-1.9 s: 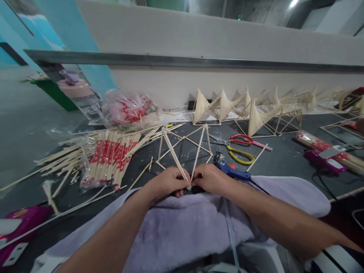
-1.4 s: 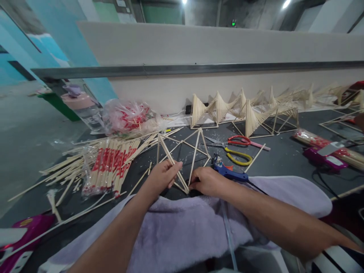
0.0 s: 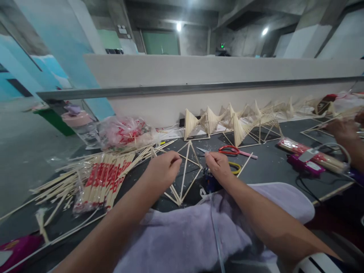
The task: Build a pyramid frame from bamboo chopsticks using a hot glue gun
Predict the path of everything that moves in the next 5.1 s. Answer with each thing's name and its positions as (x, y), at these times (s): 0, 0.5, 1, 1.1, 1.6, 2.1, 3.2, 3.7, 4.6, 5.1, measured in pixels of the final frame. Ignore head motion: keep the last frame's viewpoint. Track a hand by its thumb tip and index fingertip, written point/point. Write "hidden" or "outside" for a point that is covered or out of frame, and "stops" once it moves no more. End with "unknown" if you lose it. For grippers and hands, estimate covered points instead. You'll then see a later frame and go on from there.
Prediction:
left hand: (182, 161)/(180, 164) (188, 156)/(188, 156) (187, 155)/(190, 153) (187, 155)/(191, 152) (187, 153)/(191, 152) (188, 153)/(187, 154) (190, 153)/(188, 141) stops
right hand: (206, 155)/(212, 167) (201, 148)/(198, 140) (190, 146)/(188, 141) (191, 146)/(188, 141) (191, 146)/(187, 143) (189, 147)/(187, 143) (189, 147)/(186, 143) (188, 147)/(186, 143) (190, 147)/(186, 143) (194, 149)/(189, 137)

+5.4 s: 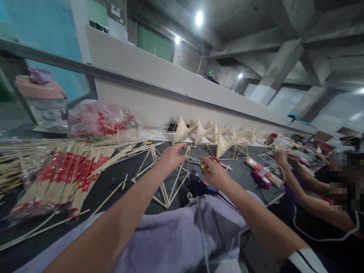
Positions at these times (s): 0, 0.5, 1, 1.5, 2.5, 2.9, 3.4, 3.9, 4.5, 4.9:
blue hot glue gun: (197, 185) (198, 185) (222, 161) (211, 158) (207, 156) (208, 154) (205, 154) (207, 152) (206, 149) (209, 153)
right hand: (205, 170)/(199, 158) (210, 194)/(199, 177) (215, 166)/(213, 162) (205, 162)/(211, 166) (204, 160)/(210, 165) (204, 159)/(210, 163) (204, 160)/(207, 160) (205, 157)/(209, 159) (205, 155)/(207, 157) (206, 160)/(210, 163)

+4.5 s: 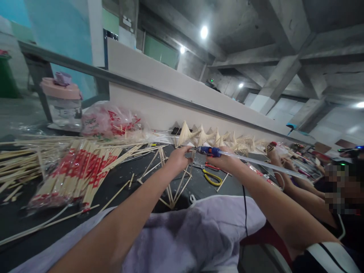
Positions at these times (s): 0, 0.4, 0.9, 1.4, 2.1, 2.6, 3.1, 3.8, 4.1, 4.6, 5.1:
blue hot glue gun: (211, 152) (214, 156) (214, 159) (214, 161) (215, 157) (203, 171) (222, 176) stops
right hand: (209, 158)/(211, 160) (210, 163)/(214, 165) (211, 164)/(215, 168) (210, 167)/(214, 169) (210, 162)/(214, 165) (204, 182)/(206, 169) (197, 156)/(193, 148) stops

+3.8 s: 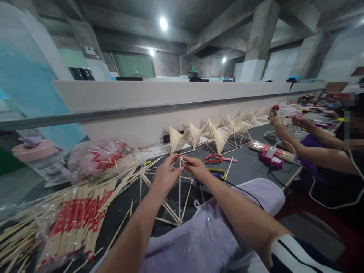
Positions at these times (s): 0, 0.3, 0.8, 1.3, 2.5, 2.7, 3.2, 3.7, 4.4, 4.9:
left hand: (183, 168)/(179, 155) (181, 169)/(175, 163) (180, 170)/(180, 172) stops

